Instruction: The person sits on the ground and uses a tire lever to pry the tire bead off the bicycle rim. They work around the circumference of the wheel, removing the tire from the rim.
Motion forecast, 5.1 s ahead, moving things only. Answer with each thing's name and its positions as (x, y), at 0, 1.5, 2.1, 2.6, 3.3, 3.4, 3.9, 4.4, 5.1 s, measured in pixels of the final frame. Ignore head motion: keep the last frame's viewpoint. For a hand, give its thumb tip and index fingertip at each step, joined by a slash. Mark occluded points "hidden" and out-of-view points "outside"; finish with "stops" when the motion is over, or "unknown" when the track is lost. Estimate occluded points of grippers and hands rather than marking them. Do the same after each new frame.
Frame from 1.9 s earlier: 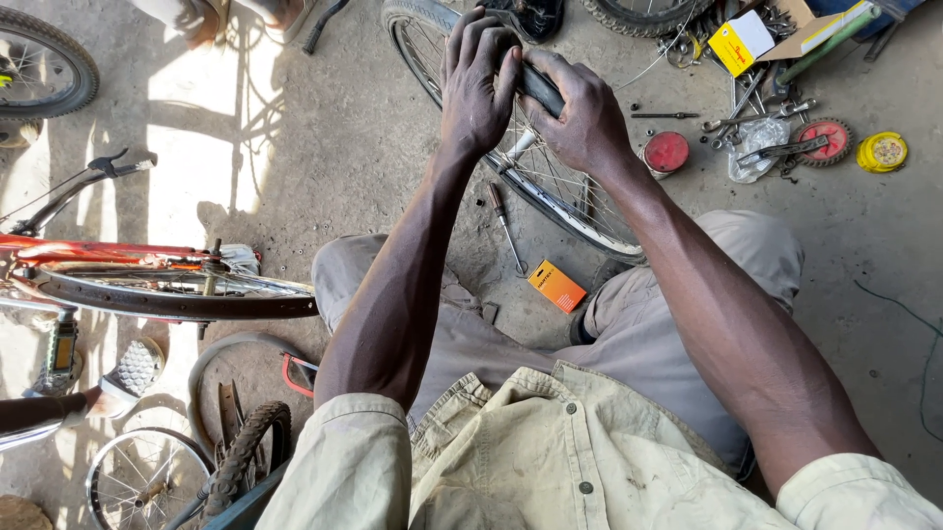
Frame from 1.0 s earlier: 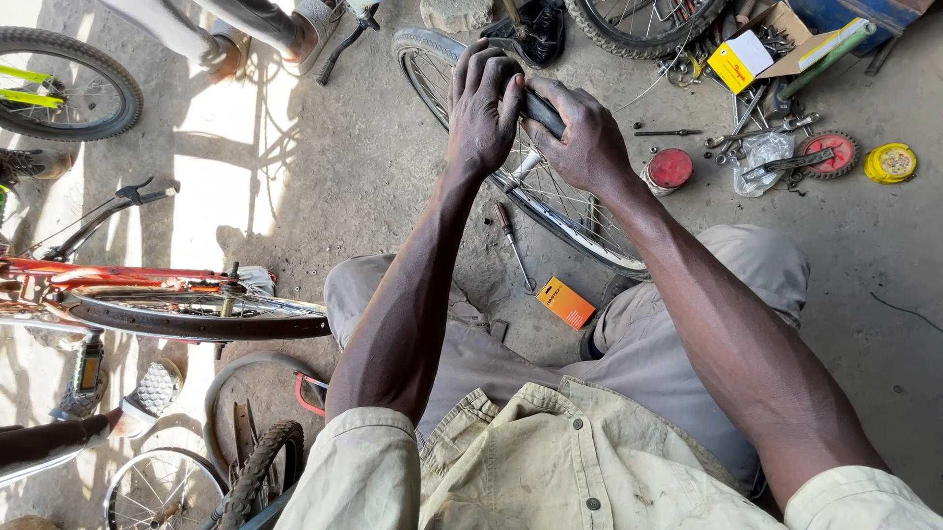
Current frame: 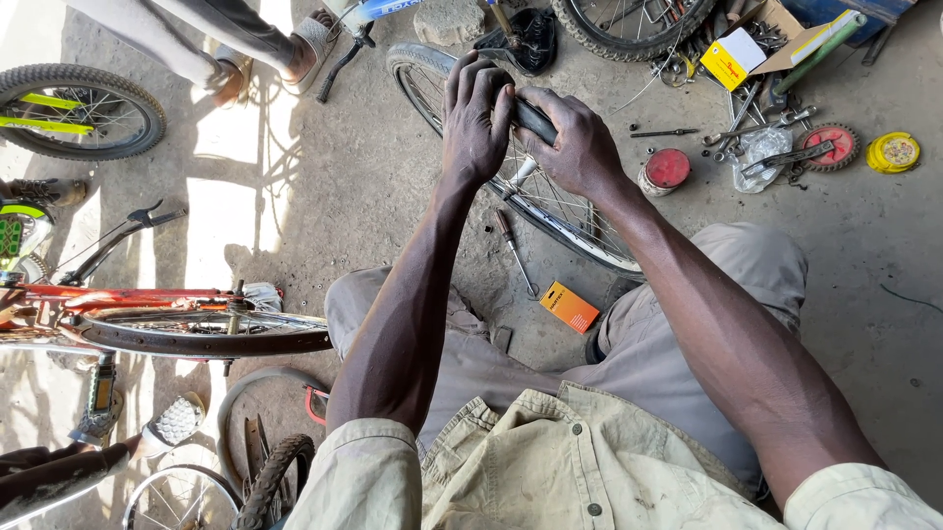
bicycle wheel with grey tire and blue reflector: (525, 166) (507, 155) (497, 153) (482, 151) (476, 177) (480, 172) (474, 180) (470, 188) (474, 181)
left hand: (509, 91)/(511, 88) (490, 119)/(469, 102) (528, 142)/(527, 154) (494, 126)/(496, 142) (490, 98)/(475, 123) (496, 108)/(485, 136) (534, 138)/(521, 152) (539, 152)/(529, 163) (559, 156)/(546, 163)
right hand: (528, 135)/(523, 93) (502, 135)/(499, 99) (503, 97)/(489, 86) (497, 138)/(483, 92) (528, 184)/(516, 129) (545, 188)/(531, 134) (555, 208)/(561, 175) (555, 210)/(566, 186) (569, 210)/(583, 199)

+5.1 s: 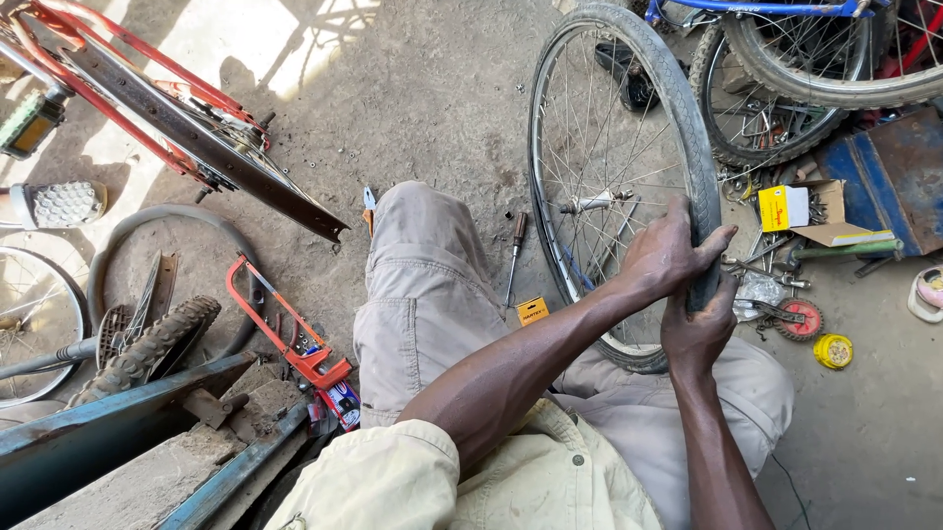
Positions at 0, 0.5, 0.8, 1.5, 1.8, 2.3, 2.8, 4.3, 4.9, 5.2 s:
bicycle wheel with grey tire and blue reflector: (613, 194) (613, 195) (611, 195) (608, 190) (617, 188) (616, 196) (652, 225) (657, 235) (634, 212) (619, 202)
left hand: (734, 235)/(691, 225) (732, 233)/(689, 225) (731, 230)/(689, 223) (710, 172)/(679, 170) (704, 150)/(673, 153) (708, 160)/(666, 111) (726, 255)/(692, 224) (760, 220)/(715, 215) (749, 183)/(714, 185) (746, 178)/(711, 177)
right hand: (679, 276)/(698, 276) (680, 272)/(695, 279) (682, 272)/(694, 279) (669, 235)/(689, 225) (664, 240)/(692, 222) (660, 242)/(687, 279) (697, 118)/(687, 118) (705, 255)/(732, 223) (686, 264)/(700, 260) (677, 258)/(688, 259)

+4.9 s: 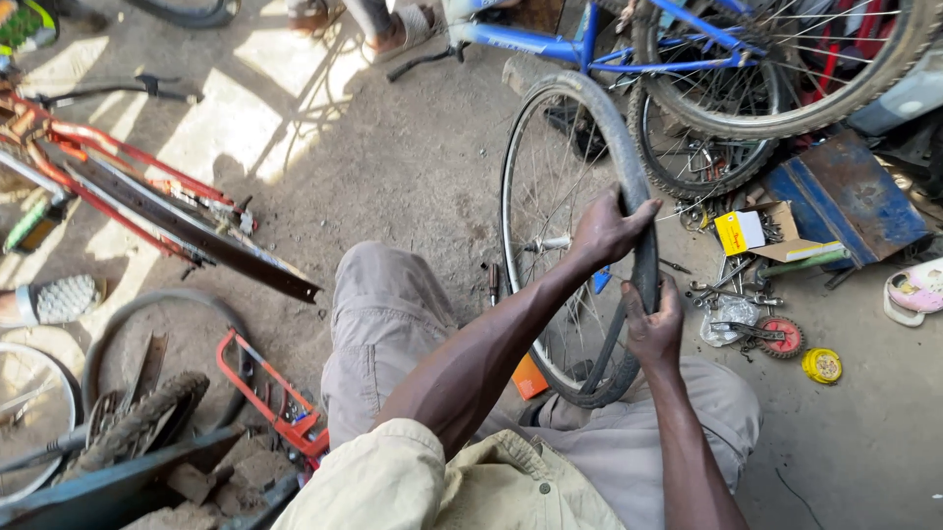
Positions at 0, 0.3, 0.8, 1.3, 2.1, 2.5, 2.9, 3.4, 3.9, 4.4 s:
bicycle wheel with grey tire and blue reflector: (575, 240) (560, 233) (549, 227) (551, 228) (542, 228) (543, 220) (545, 222) (545, 215) (561, 216) (562, 212)
left hand: (665, 204)/(641, 210) (659, 200)/(636, 203) (649, 200)/(619, 195) (660, 220)/(635, 219) (652, 227)/(632, 231) (652, 246)/(628, 240) (632, 224)/(623, 240) (605, 247)/(605, 249) (609, 251)/(598, 249) (596, 245)/(589, 252)
right hand: (628, 283)/(641, 278) (617, 278)/(629, 278) (611, 278)/(623, 278) (626, 301)/(636, 294) (607, 291)/(626, 272) (607, 275)/(623, 264) (621, 245)/(623, 241) (622, 197)/(607, 210) (600, 194)/(589, 207) (583, 187)/(580, 208)

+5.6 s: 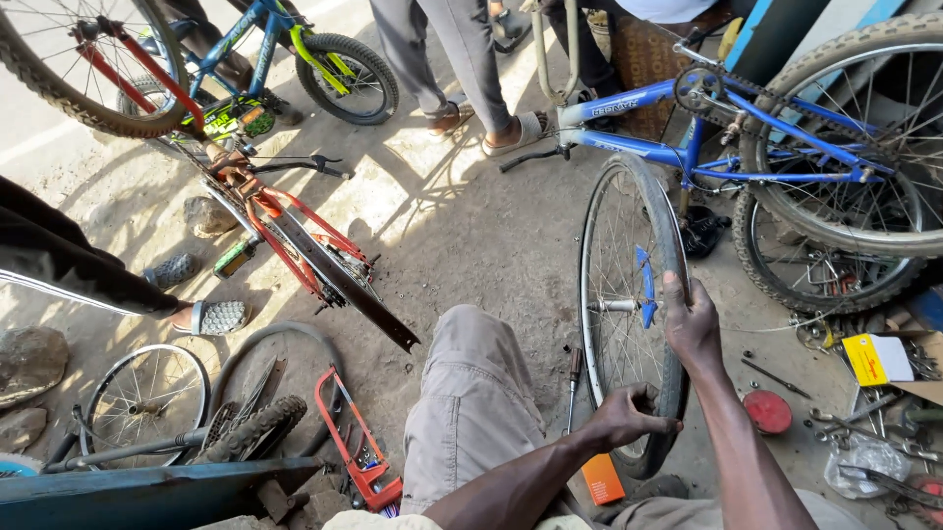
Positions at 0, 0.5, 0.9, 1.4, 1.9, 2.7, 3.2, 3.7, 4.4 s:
bicycle wheel with grey tire and blue reflector: (629, 306) (635, 301) (638, 307) (650, 292) (648, 289) (640, 301) (645, 303) (704, 315) (702, 314)
left hand: (675, 427)/(655, 414) (677, 417)/(662, 413) (681, 446)/(654, 436) (666, 455)/(648, 433) (677, 454)/(656, 444) (681, 398)/(649, 386) (684, 399)/(668, 382) (697, 267)/(703, 205) (688, 277)/(682, 257)
right hand: (670, 279)/(665, 295) (674, 271)/(677, 295) (677, 272)/(679, 299) (689, 258)/(683, 281) (684, 256)/(686, 287) (643, 301)/(663, 296) (670, 285)/(697, 277) (762, 303)/(782, 279) (731, 290)/(756, 278)

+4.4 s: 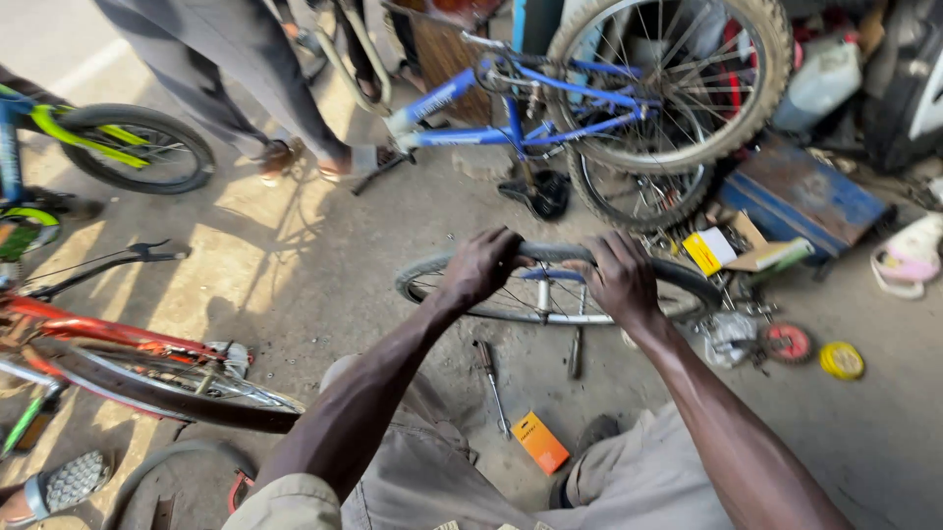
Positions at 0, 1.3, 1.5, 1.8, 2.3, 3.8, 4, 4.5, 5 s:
bicycle wheel with grey tire and blue reflector: (553, 290) (539, 287) (537, 302) (545, 310) (548, 315) (553, 316) (551, 319) (559, 325) (547, 316)
left hand: (529, 260)/(518, 242) (527, 273)/(535, 254) (521, 299)/(536, 271) (517, 314)/(535, 283) (517, 328)/(535, 295) (537, 320)/(540, 302) (538, 325)/(539, 306) (550, 323)/(541, 302) (536, 308)/(524, 292)
right hand: (566, 260)/(582, 241) (636, 258)/(655, 262) (640, 249)/(627, 263) (622, 259)/(624, 268) (624, 271)/(624, 277) (620, 284)/(613, 290) (619, 275)/(614, 291) (656, 285)/(672, 267) (640, 288)/(645, 276)

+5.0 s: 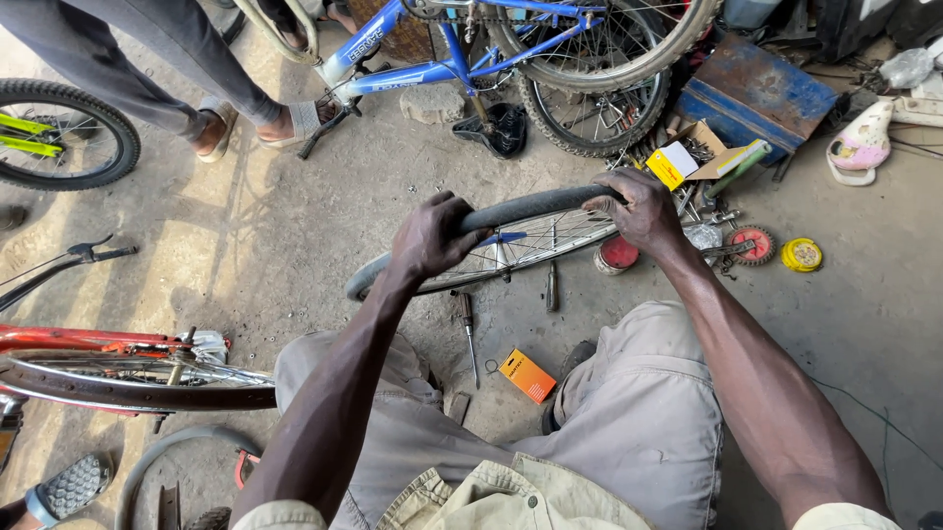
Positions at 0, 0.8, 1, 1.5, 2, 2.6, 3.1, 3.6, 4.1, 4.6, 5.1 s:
bicycle wheel with grey tire and blue reflector: (498, 244) (505, 213) (511, 214) (508, 217) (501, 212) (502, 212) (490, 216) (487, 223) (486, 225) (478, 221) (475, 219)
left hand: (485, 237)/(472, 222) (446, 195)/(436, 182) (477, 190)/(466, 179) (473, 186)/(468, 174) (435, 202)/(425, 186) (421, 219)/(417, 204) (492, 181)/(483, 148) (499, 174)/(458, 176) (477, 182)/(438, 184) (489, 188)/(463, 152) (515, 189)/(487, 163)
right hand: (589, 201)/(593, 188) (590, 173)/(595, 155) (535, 176)/(535, 146) (509, 181)/(523, 148) (517, 159)/(532, 136) (498, 167)/(516, 142) (492, 170)/(498, 135) (509, 169)/(519, 149) (507, 176)/(511, 152) (547, 181)/(563, 172) (537, 188)/(556, 174)

